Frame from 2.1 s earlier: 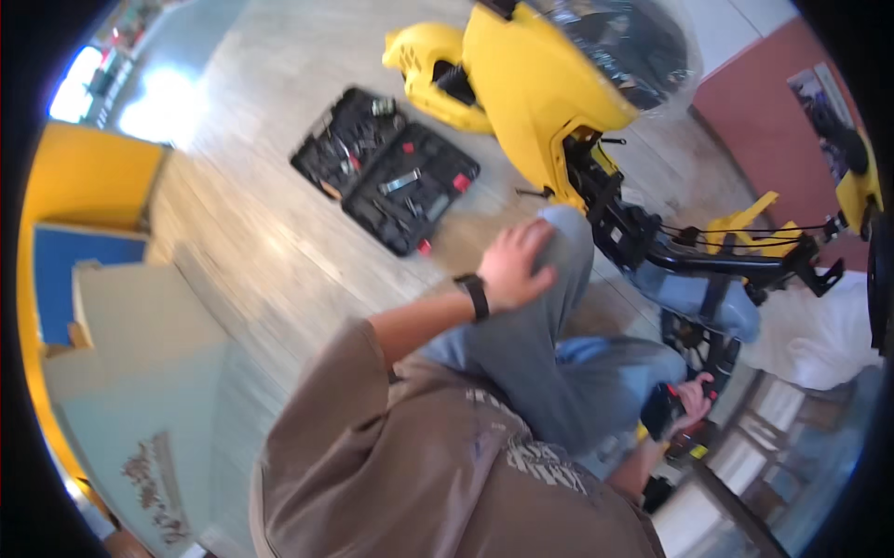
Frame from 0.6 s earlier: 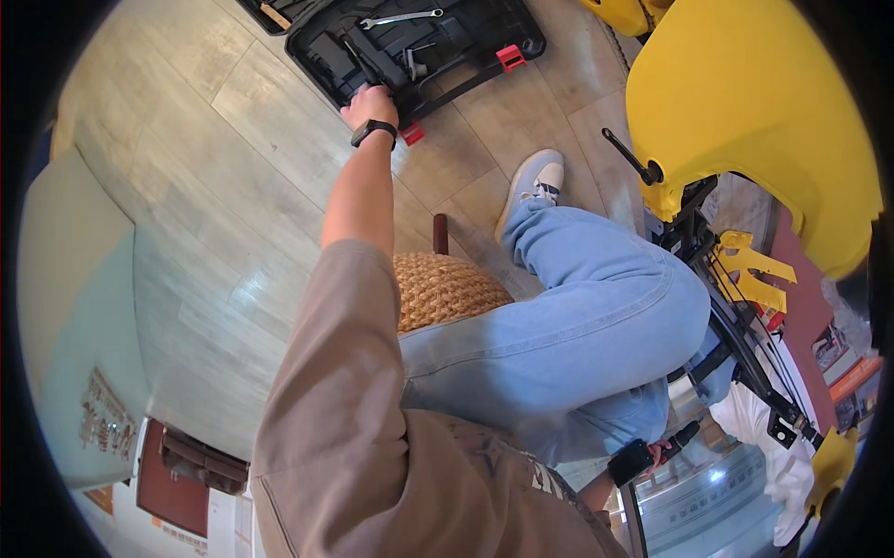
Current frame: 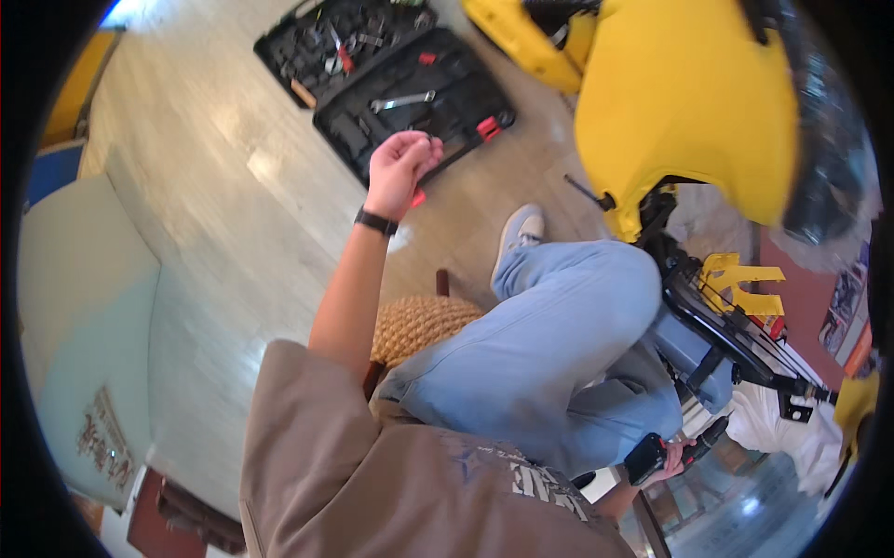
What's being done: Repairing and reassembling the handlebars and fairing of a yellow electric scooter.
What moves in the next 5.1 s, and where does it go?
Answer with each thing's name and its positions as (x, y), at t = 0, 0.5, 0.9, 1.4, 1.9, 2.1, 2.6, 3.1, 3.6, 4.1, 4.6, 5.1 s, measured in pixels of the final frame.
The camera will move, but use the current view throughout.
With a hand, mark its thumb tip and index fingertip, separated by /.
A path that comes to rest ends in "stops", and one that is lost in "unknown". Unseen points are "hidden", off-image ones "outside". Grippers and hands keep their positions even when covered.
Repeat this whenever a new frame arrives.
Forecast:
black and red cordless drill: (679, 452) (709, 423) (701, 403) (704, 412) (701, 407) (703, 407) (705, 404) (729, 426) (730, 488) (780, 457) (814, 405) (830, 391)
small black screw: hidden (699, 436) (724, 422) (739, 428) (738, 426) (742, 425) (747, 422) (790, 453) (806, 465) (821, 457) (847, 430) hidden
left hand: (447, 140)/(452, 137) (687, 435)/(704, 431) (716, 426)/(727, 417) (736, 429)/(746, 422) (735, 429)/(745, 420) (737, 430)/(748, 420) (735, 429)/(763, 413) (779, 477)/(808, 444) unknown
right hand: (681, 477)/(695, 455) (694, 458)/(695, 400) (687, 433)/(677, 390) (694, 445)/(678, 400) (688, 440)/(677, 393) (689, 439)/(676, 398) (689, 438)/(675, 396) (705, 448)/(715, 421) (720, 488)/(744, 474) (774, 448)/(783, 463) (813, 403)/(819, 413) (829, 388)/(834, 400)

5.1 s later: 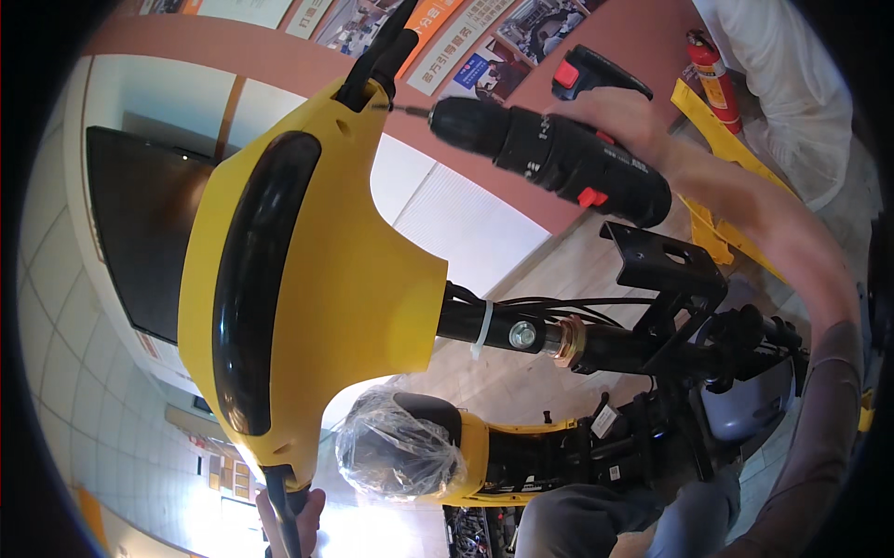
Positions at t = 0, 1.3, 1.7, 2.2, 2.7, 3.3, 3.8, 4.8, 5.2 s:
black and red cordless drill: (566, 151) (541, 173) (507, 189) (513, 202) (512, 209) (514, 209) (504, 196) hidden (814, 437)
small black screw: (381, 106) (355, 137) (324, 152) (334, 148) (335, 149) (336, 148) hidden hidden hidden
scooter handlebar with yellow fairing: (300, 279) (309, 275) (284, 289) (291, 284) (291, 286) (290, 286) (284, 290) (306, 293) (310, 273)
left hand: (316, 495)/(299, 487) (314, 489)/(296, 471) (311, 497)/(291, 483) (314, 496)/(297, 492) (314, 496)/(299, 494) (314, 495)/(293, 487) (311, 495)/(278, 478) (303, 502)/(289, 474) (591, 509)/(592, 509)
right hand: (571, 146)/(553, 114) (541, 161)/(516, 133) (526, 162)/(504, 143) (530, 174)/(514, 152) (526, 181)/(509, 160) (521, 185)/(506, 161) (522, 177)/(505, 146) unknown

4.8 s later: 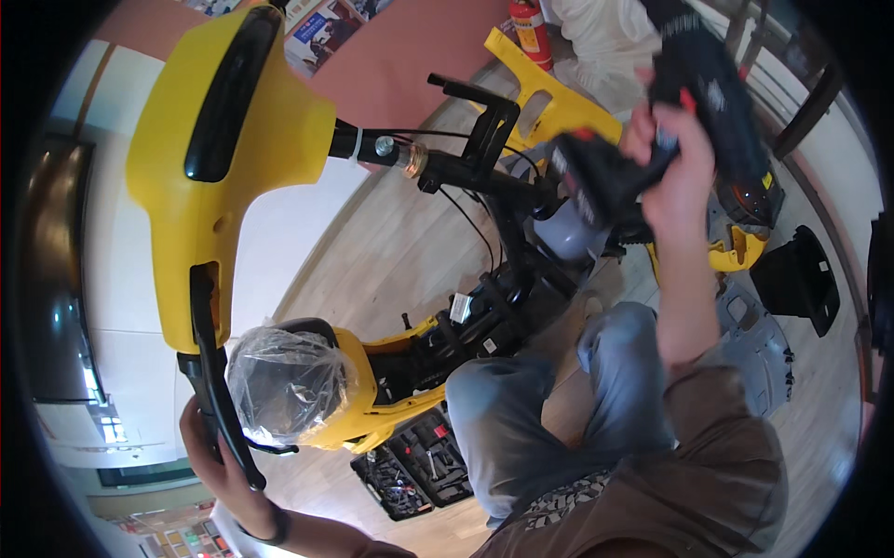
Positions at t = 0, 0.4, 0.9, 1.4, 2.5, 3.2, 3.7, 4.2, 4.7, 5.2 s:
black and red cordless drill: (684, 119) (651, 202) (617, 191) (618, 191) (611, 200) (607, 206) (588, 340) (631, 316) (773, 344) hidden
scooter handlebar with yellow fairing: (223, 139) (235, 120) stops
left hand: (227, 428)/(202, 408) (491, 295)/(493, 285) (462, 152)/(468, 151) (458, 152)/(458, 150) (454, 140)/(452, 141) (445, 187)/(445, 174) (481, 431)/(486, 417) (556, 399)/(566, 392) outside unknown
right hand: (656, 106)/(631, 81) (664, 224)/(636, 205) (631, 234)/(594, 215) (636, 235)/(594, 219) (616, 241)/(576, 224) (614, 255)/(574, 229) (621, 300)/(580, 316) (633, 340)/(615, 339) (813, 384)/(765, 381) unknown

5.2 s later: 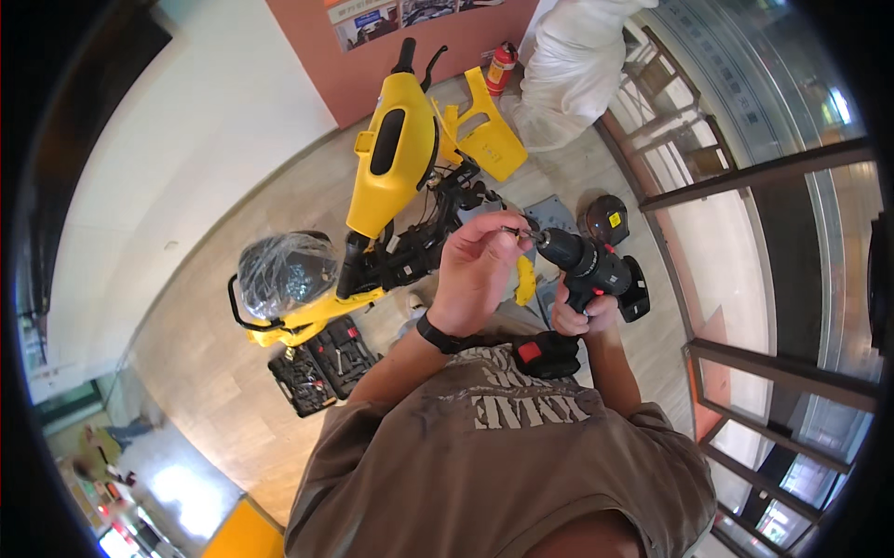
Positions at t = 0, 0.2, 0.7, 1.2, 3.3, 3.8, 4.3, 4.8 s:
black and red cordless drill: (584, 273) (590, 285) (581, 283) (574, 273) (583, 136) (559, 144) (553, 148) (539, 151)
small black screw: (508, 229) (512, 236) (495, 230) (491, 205) hidden hidden hidden hidden
scooter handlebar with yellow fairing: (394, 151) (394, 151) (394, 151) (394, 151) (394, 151) (394, 151) (394, 151) (392, 131)
left hand: (505, 239)/(514, 224) (508, 245)/(518, 229) (497, 240)/(501, 223) (485, 221)/(490, 201) unknown
right hand: (598, 313)/(565, 297) (598, 325)/(564, 306) (586, 328)/(548, 304) (568, 318)/(537, 291) (590, 164)/(558, 159) (579, 171)/(542, 167) (572, 170)/(539, 168) (544, 170)/(532, 161)

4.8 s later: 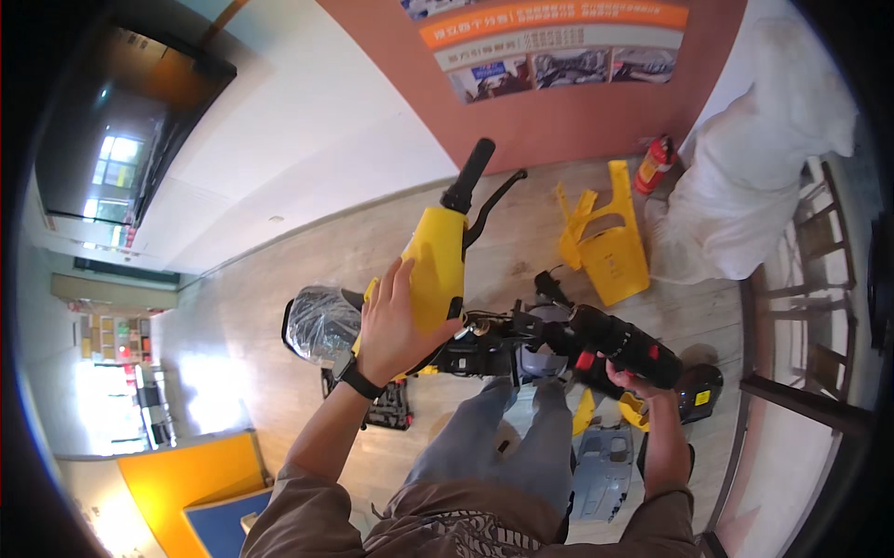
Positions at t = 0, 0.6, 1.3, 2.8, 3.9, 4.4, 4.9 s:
black and red cordless drill: (622, 349) (571, 328) (533, 312) (517, 302) stops
scooter handlebar with yellow fairing: (423, 286) (425, 286) (412, 295) stops
right hand: (610, 380)/(607, 357) (576, 317)/(567, 305) (529, 288)/(524, 287) (507, 279)/(503, 279) stops

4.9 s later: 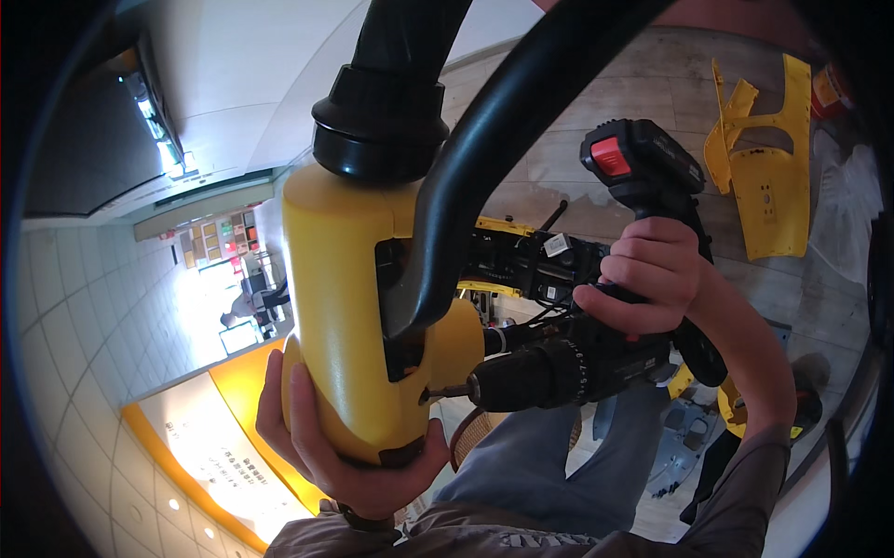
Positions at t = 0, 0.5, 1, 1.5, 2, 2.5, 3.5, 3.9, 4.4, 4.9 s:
black and red cordless drill: (598, 359) (594, 357) (580, 345) (578, 361) (586, 360) (585, 363) (580, 331) (573, 330) stops
small black screw: (426, 395) (422, 398) (390, 381) (388, 393) (398, 399) (406, 400) (416, 396) (405, 397) (406, 396) hidden
right hand: (600, 277)/(579, 295) (594, 279)/(573, 296) (584, 270)/(564, 286) (590, 279)/(574, 295) (592, 284)/(576, 303) (590, 289)/(578, 306) (577, 249)/(566, 278) (573, 254)/(560, 280) (567, 259)/(556, 282) (567, 258)/(557, 281)

